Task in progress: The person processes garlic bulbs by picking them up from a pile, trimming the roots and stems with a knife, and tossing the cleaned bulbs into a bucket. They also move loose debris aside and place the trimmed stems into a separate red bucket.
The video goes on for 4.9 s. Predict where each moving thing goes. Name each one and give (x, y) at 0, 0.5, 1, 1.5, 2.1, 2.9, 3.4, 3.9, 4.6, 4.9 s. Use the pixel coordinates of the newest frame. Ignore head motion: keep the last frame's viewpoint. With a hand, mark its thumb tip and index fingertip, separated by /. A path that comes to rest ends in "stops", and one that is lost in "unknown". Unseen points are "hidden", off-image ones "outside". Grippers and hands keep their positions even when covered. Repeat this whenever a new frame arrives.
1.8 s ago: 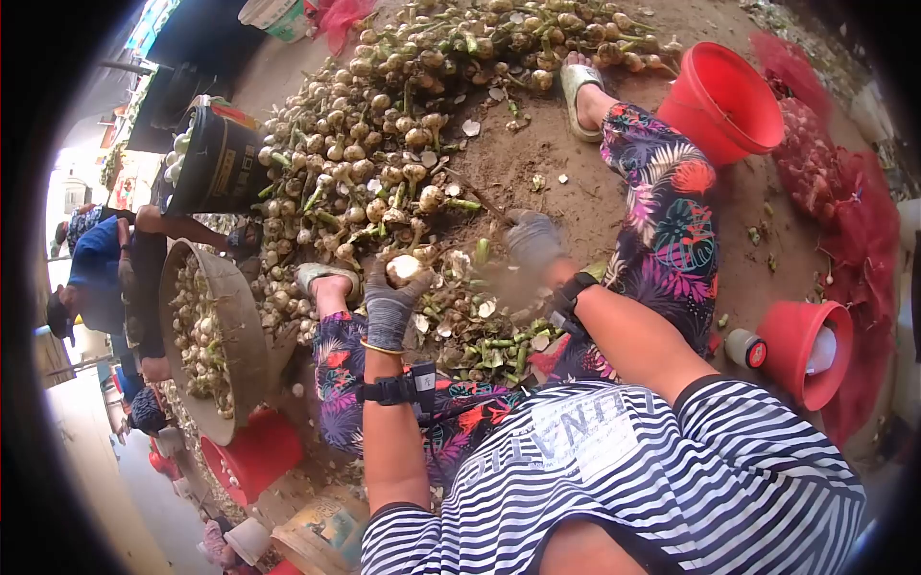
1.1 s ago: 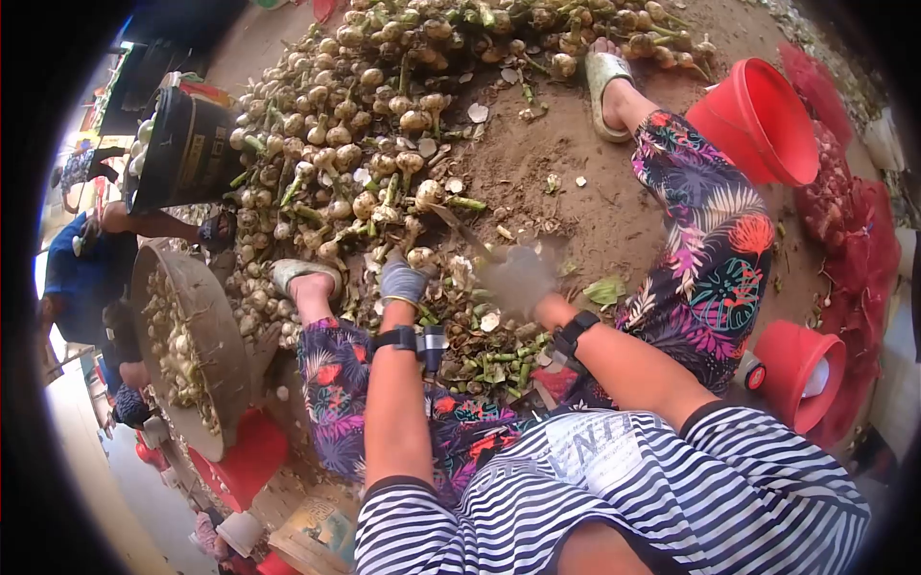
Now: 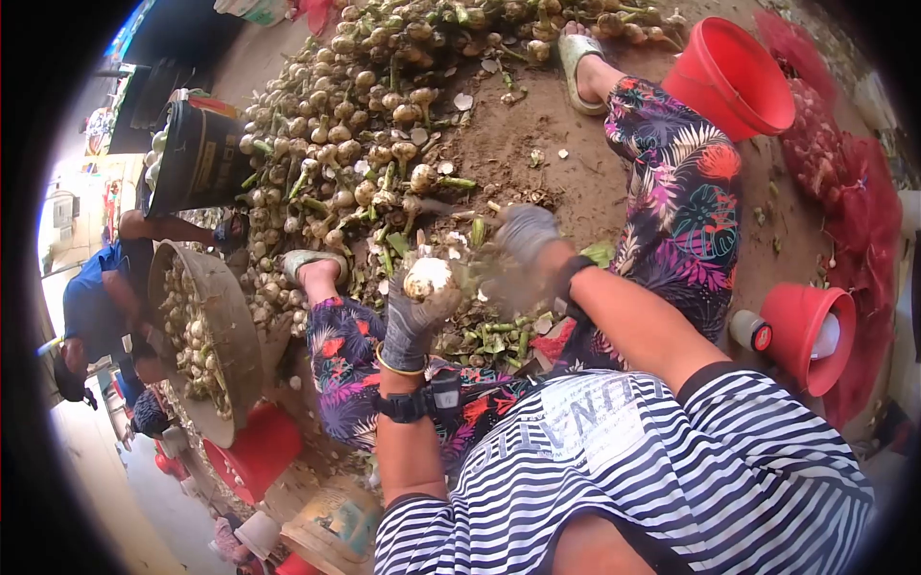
broad metal knife: (486, 210) (445, 238) (445, 199) (422, 228) (475, 192) (429, 304) (449, 227) (456, 201) (422, 251) (425, 273)
garlic bulb: (427, 279) (385, 293) hidden hidden hidden hidden hidden hidden hidden hidden
garlic bulb: hidden hidden (384, 204) (434, 254) (443, 235) (429, 274) (409, 284) hidden hidden hidden
garlic bulb: hidden hidden hidden hidden hidden hidden hidden (344, 224) (416, 235) (412, 259)
left hand: (448, 290)/(431, 264) (359, 302)/(361, 270) (397, 210)/(361, 204) (438, 271)/(429, 249) (453, 265)/(438, 231) (443, 296)/(439, 277) (410, 278)/(410, 266) (362, 219)/(354, 216) (428, 251)/(410, 222) (434, 275)/(422, 243)
right hand: (496, 245)/(500, 237) (471, 260)/(474, 255) (479, 230)/(483, 225) (455, 239)/(463, 231) (476, 275)/(473, 261) (477, 290)/(472, 270) (480, 248)/(483, 236) (491, 233)/(496, 229) (470, 248)/(472, 234) (476, 271)/(474, 252)

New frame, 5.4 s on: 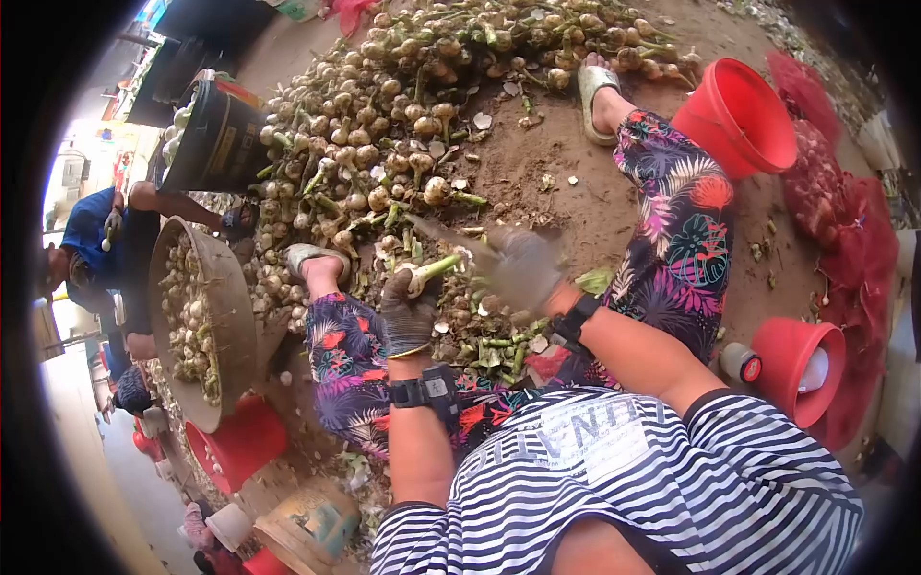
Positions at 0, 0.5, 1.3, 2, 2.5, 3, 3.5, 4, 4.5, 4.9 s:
broad metal knife: (449, 239) (457, 222) (427, 274) (439, 246) (471, 206) (438, 236) (454, 271) (463, 216) (481, 219) (456, 233)
garlic bulb: (343, 240) (343, 240) (417, 260) (424, 265) hidden hidden hidden hidden hidden hidden
garlic bulb: (436, 191) (436, 191) (436, 191) (436, 191) (436, 188) (436, 225) (445, 252) (415, 269) (169, 330) hidden
left hand: (409, 269)/(414, 262) (314, 250)/(314, 237) (436, 288)/(434, 270) (406, 252)/(407, 252) (444, 178)/(430, 188) (450, 249)/(444, 221) (466, 272)/(456, 254) (403, 265)/(411, 253) (209, 271)/(232, 241) (392, 201)/(383, 205)
right hand: (480, 258)/(484, 257) (481, 252)/(491, 252) (462, 270)/(475, 263) (480, 260)/(484, 249) (493, 229)/(497, 229) (481, 236)/(492, 231) (498, 265)/(502, 256) (495, 240)/(501, 235) (508, 244)/(512, 240) (500, 226)/(504, 229)

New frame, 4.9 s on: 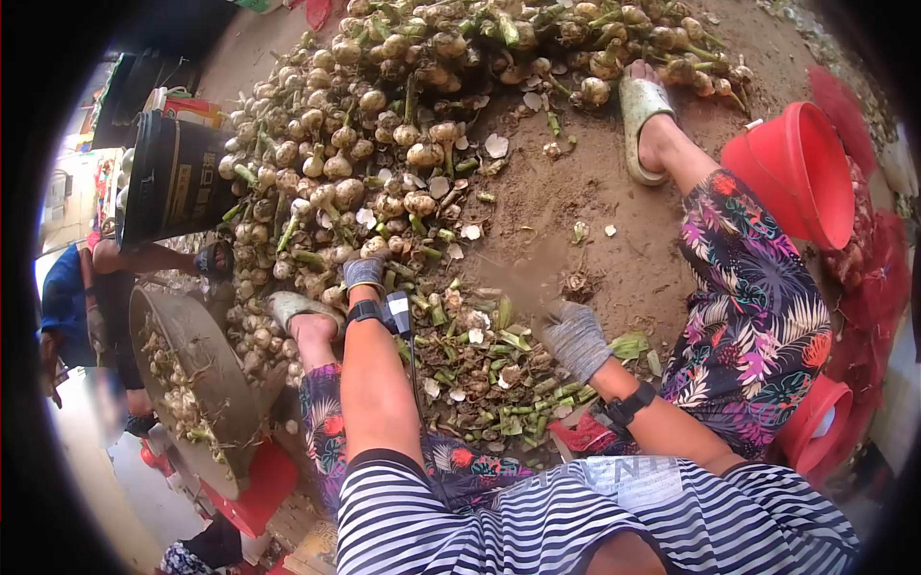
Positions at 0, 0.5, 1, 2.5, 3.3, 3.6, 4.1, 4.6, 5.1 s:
broad metal knife: (487, 351) (451, 407) (527, 286) (500, 300) (486, 312) (462, 419) (539, 295) (514, 327) (516, 261)
garlic bulb: (374, 252) (436, 370) (441, 388) hidden hidden hidden hidden hidden hidden
garlic bulb: hidden hidden hidden hidden (450, 311) (449, 376) (485, 409) (236, 490) hidden
left hand: (387, 251)/(375, 252) (457, 397)/(432, 359) (465, 414)/(438, 376) (185, 376)/(192, 351) (470, 331)/(462, 300) (469, 400)/(453, 364) (508, 428)/(487, 384) (239, 520)/(214, 450) (475, 238)/(452, 237)
right hand: (536, 323)/(540, 321) (524, 406)/(520, 381) (555, 330)/(557, 315) (519, 339)/(523, 335) (527, 328)/(535, 325) (523, 409)/(528, 397) (570, 313)/(572, 301) (542, 369)/(545, 358) (536, 304)/(541, 298)

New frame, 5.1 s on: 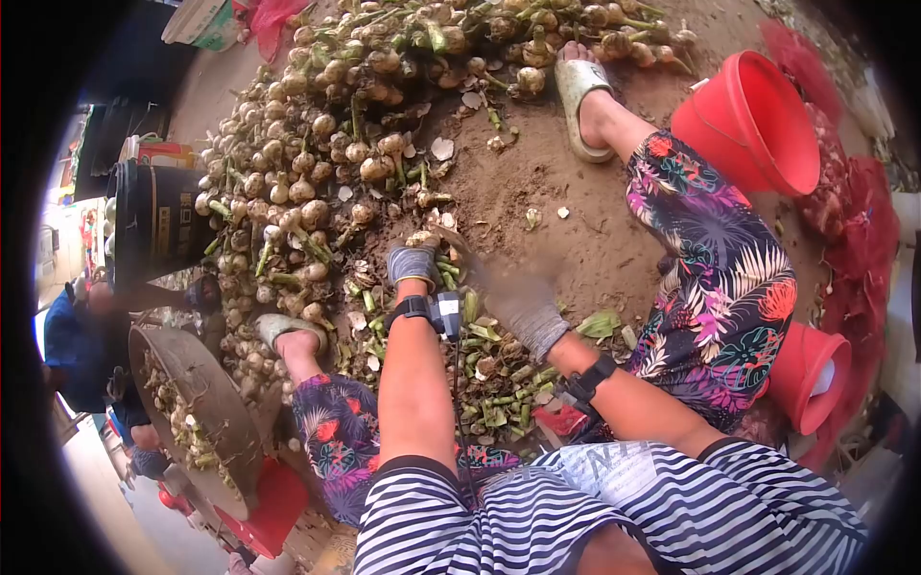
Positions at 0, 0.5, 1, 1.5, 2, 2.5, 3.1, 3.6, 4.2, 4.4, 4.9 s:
broad metal knife: (466, 256) (416, 399) (485, 293) (476, 280) (469, 270) (407, 376) (470, 286) (459, 269) (488, 250) (473, 247) (420, 422)
garlic bulb: (422, 241) (405, 376) (421, 424) (235, 505) hidden hidden hidden hidden hidden hidden hidden
garlic bulb: hidden hidden hidden hidden (367, 211) (403, 332) (373, 367) hidden hidden hidden hidden
garlic bulb: hidden hidden hidden hidden hidden hidden hidden hidden (396, 251) (402, 272) (394, 353)
left hand: (433, 239)/(413, 241) (428, 382)/(401, 349) (441, 409)/(415, 372) (231, 489)/(210, 449) (377, 218)/(354, 207) (417, 362)/(407, 341) (406, 368)/(387, 350) (248, 345)/(237, 320) (365, 261)/(389, 253) (405, 291)/(413, 277) (413, 385)/(406, 366)
right hand: (489, 293)/(496, 288) (471, 384)/(483, 374) (509, 325)/(518, 308) (496, 334)/(504, 319) (489, 303)/(498, 304) (450, 367)/(467, 355) (493, 317)/(494, 309) (482, 316)/(480, 307) (497, 281)/(506, 285) (488, 292)/(496, 287) (468, 401)/(488, 387)

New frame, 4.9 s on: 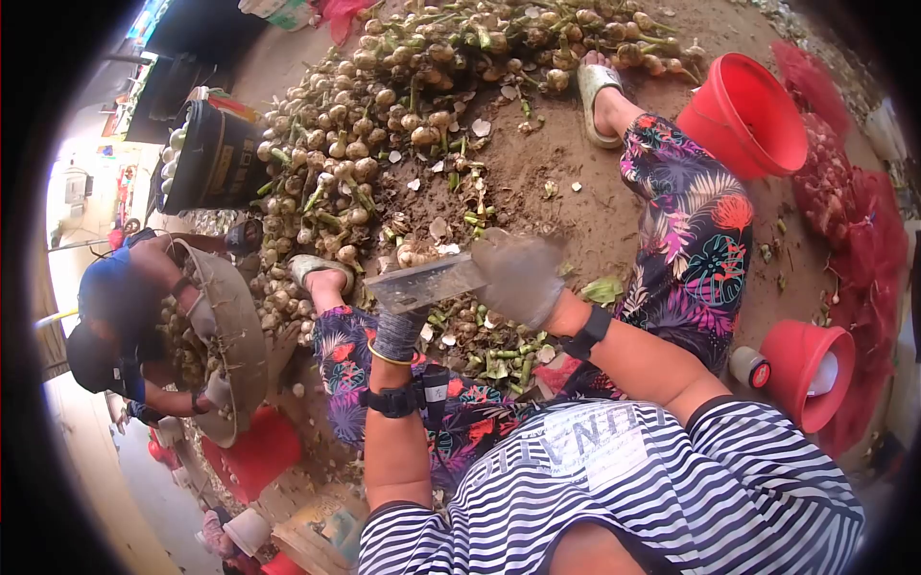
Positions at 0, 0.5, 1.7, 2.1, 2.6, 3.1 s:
broad metal knife: (427, 283) (502, 207) (455, 271) (472, 230) (516, 178) (607, 149)
garlic bulb: (417, 256) (434, 271) (417, 305) hidden hidden hidden
garlic bulb: hidden hidden hidden hidden (461, 147) (655, 21)
left hand: (427, 288)/(425, 268) (449, 284)/(442, 265) (391, 291)/(397, 293) (231, 257)/(238, 242) (463, 160)/(462, 153) outside/(633, 16)
right hand: (470, 269)/(488, 263) (524, 254)/(529, 248) (482, 303)/(481, 288) (496, 261)/(502, 257) (522, 207)/(526, 210) (591, 160)/(584, 162)

